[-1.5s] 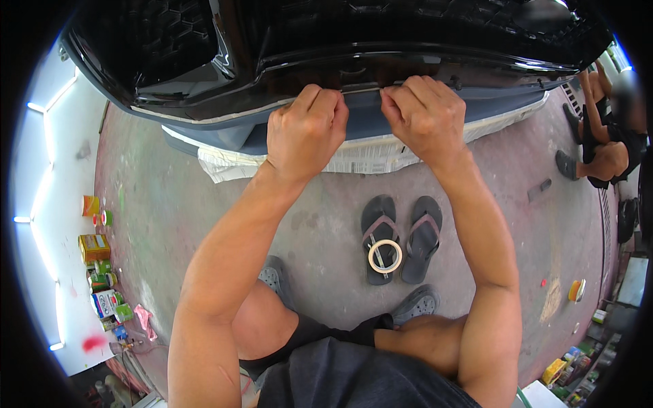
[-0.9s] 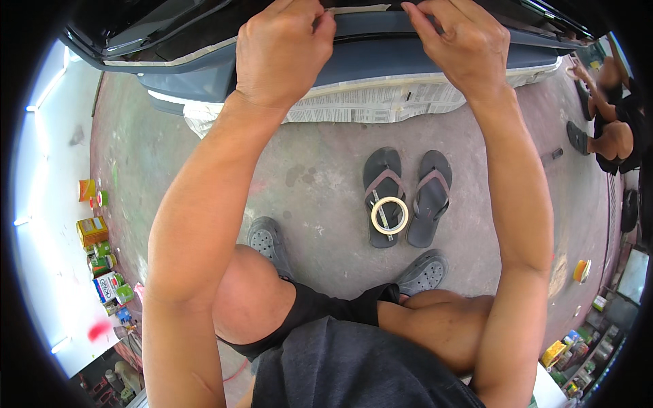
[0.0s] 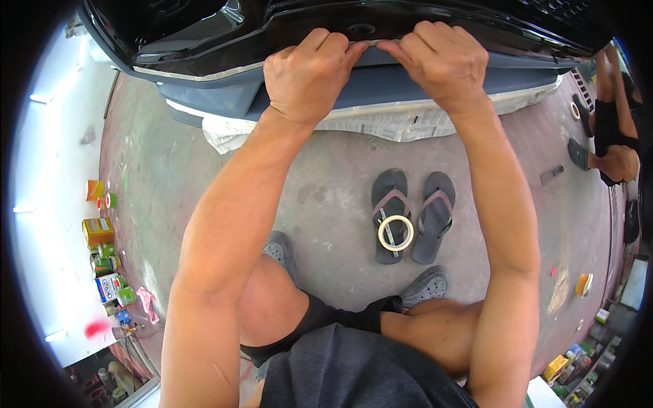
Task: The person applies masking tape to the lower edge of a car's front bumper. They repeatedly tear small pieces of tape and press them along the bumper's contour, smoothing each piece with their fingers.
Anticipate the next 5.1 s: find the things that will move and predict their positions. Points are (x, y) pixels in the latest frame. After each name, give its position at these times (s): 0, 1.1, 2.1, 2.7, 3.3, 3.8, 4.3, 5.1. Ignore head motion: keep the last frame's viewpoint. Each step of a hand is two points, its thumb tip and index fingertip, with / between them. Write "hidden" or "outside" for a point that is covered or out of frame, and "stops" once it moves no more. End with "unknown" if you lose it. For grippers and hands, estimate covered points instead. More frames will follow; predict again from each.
left hand: (360, 49)/(337, 52) (310, 73)/(292, 79) (264, 42)/(249, 53) (280, 45)/(263, 55) (265, 55)/(249, 64) (254, 56)/(240, 63) (248, 53)/(233, 64) (251, 59)/(237, 70)
right hand: (384, 45)/(415, 52) (380, 47)/(405, 54) (405, 46)/(416, 50) (387, 52)/(422, 55) (400, 39)/(437, 50) (414, 38)/(444, 49) (400, 79)/(395, 50) (363, 80)/(353, 50)

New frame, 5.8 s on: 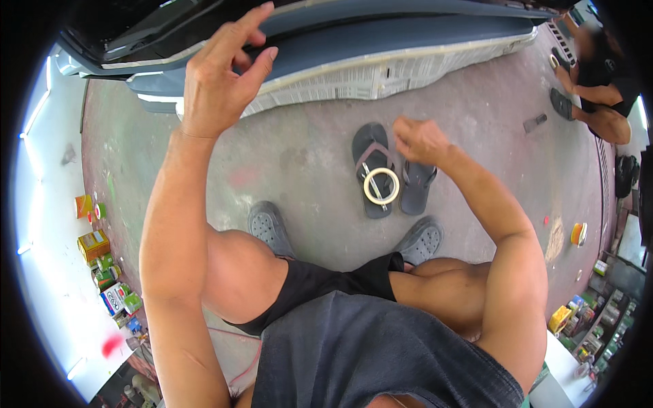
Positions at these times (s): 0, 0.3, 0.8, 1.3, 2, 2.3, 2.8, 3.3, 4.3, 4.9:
roll of cream masking tape: (381, 186) (380, 186) (358, 137) (355, 113) (358, 98) (360, 96) (357, 94) (367, 80) (359, 88) (367, 48)
left hand: (269, 55)/(273, 21) (308, 80)/(321, 63) (335, 135)/(346, 111) (336, 112)/(338, 93) (338, 101)/(332, 93) (339, 100)/(340, 85) (330, 105)/(327, 98) (322, 97)/(325, 78) (318, 98)/(316, 92) (350, 84)/(340, 41)
right hand: (393, 144)/(396, 137) (374, 209)/(376, 199) (362, 167)/(365, 154) (356, 145)/(358, 130) (358, 134)/(361, 120) (359, 133)/(362, 118) (361, 132)/(361, 117) (372, 120)/(370, 103) (357, 129)/(356, 113) (373, 98)/(368, 83)

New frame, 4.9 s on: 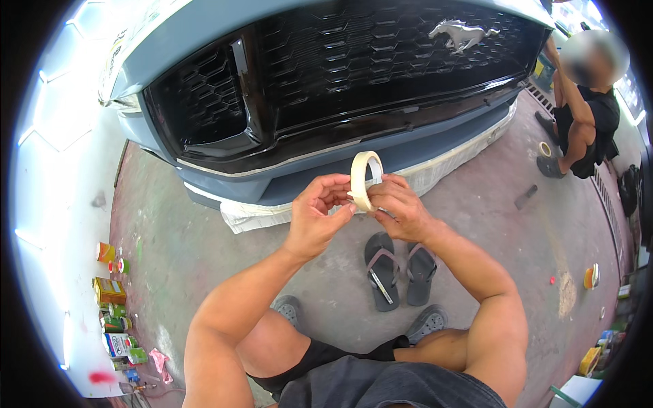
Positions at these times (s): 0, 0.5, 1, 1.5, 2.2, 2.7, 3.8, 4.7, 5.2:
roll of cream masking tape: (366, 182) (370, 171) (384, 169) (380, 176) (386, 174) (410, 141) (414, 135) (383, 154) (384, 176)
left hand: (356, 208)/(348, 178) (357, 207)/(351, 192) (357, 199)/(361, 198) (352, 199)/(358, 203) (357, 195)/(363, 200) (353, 210)/(355, 216) (353, 211)/(356, 218) (335, 201)/(340, 200) (337, 206)/(332, 203)
right hand: (374, 215)/(369, 206) (368, 205)/(365, 188) (373, 195)/(368, 183) (374, 202)/(365, 189) (379, 190)/(372, 182) (400, 170)/(393, 158) (403, 162)/(402, 150) (363, 196)/(357, 175) (353, 209)/(351, 169)

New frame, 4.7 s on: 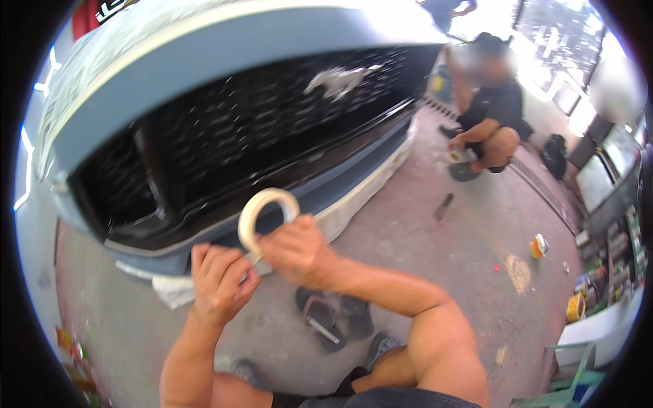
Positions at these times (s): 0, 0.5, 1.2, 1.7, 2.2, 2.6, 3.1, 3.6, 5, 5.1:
roll of cream masking tape: (268, 219) (276, 236) (290, 253) (284, 259) (280, 259) (291, 269) (321, 328) (315, 323) stops
short piece of masking tape: hidden hidden (264, 258) (262, 261) (264, 263) (238, 259) (256, 261) (259, 268) (251, 252) (241, 255)
left hand: (245, 265)/(247, 264) (250, 269)/(244, 266) (248, 262)/(246, 265) (252, 260)/(239, 264) (266, 264)/(248, 279) (236, 260)/(223, 271) (247, 272)/(240, 267) (244, 287)/(238, 271) (256, 266)/(232, 260) (250, 260)/(226, 259)
right hand: (268, 256)/(257, 239) (264, 268)/(252, 233) (291, 260)/(263, 223) (284, 264)/(258, 225) (275, 263)/(262, 247) (285, 286)/(285, 285) (308, 326)/(312, 321) (286, 267)/(281, 259) (269, 253)/(264, 229) (267, 257)/(262, 233)

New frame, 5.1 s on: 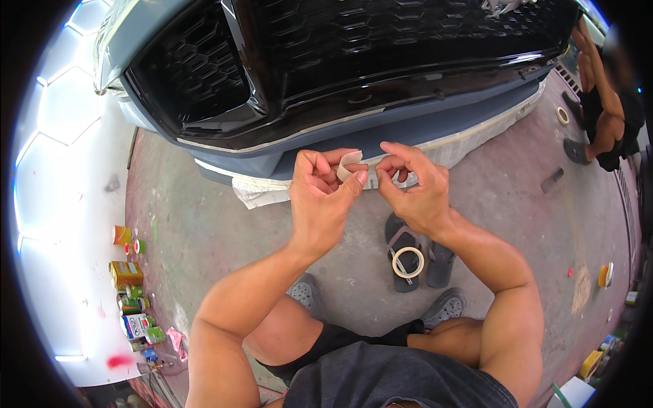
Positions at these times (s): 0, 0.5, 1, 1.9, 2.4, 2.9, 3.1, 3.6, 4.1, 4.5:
left hand: (360, 175)/(330, 168) (346, 169)/(322, 161) (349, 171)/(318, 164) (355, 172)/(324, 165) (352, 171)/(319, 163) (357, 172)/(326, 164) (356, 171)/(323, 164) (354, 173)/(320, 165) (357, 173)/(324, 162) (347, 173)/(312, 165)
right hand: (379, 175)/(382, 145) (372, 175)/(372, 147) (371, 171)/(368, 143) (371, 172)/(373, 129) (375, 173)/(374, 170) (372, 169)/(377, 166) (370, 175)/(378, 172) (373, 174)/(373, 169) (370, 172)/(374, 169) (380, 172)/(381, 163)

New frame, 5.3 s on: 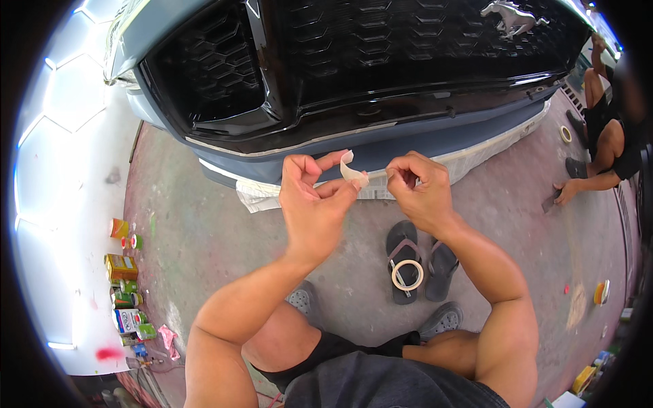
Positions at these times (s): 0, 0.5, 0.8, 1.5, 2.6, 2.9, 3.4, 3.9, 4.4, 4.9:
short piece of masking tape: (350, 170) (359, 185) (367, 191) (369, 195) (345, 185) (354, 192) (356, 197) (360, 202) (344, 211) (380, 178)
left hand: (354, 181)/(316, 168) (359, 190)/(332, 167) (363, 199)/(341, 168) (345, 181)/(340, 144) (344, 178)/(348, 186) (349, 186)/(350, 189) (353, 189)/(354, 192) (361, 193)/(349, 163) (332, 202)/(355, 161) (343, 170)/(348, 162)
right hand: (388, 176)/(387, 171) (388, 172)/(379, 152) (382, 175)/(375, 154) (380, 195)/(380, 194) (412, 199)/(411, 194) (425, 196)/(425, 195) (423, 201)/(428, 197) (405, 214)/(404, 190) (360, 203)/(354, 206) (400, 177)/(402, 179)

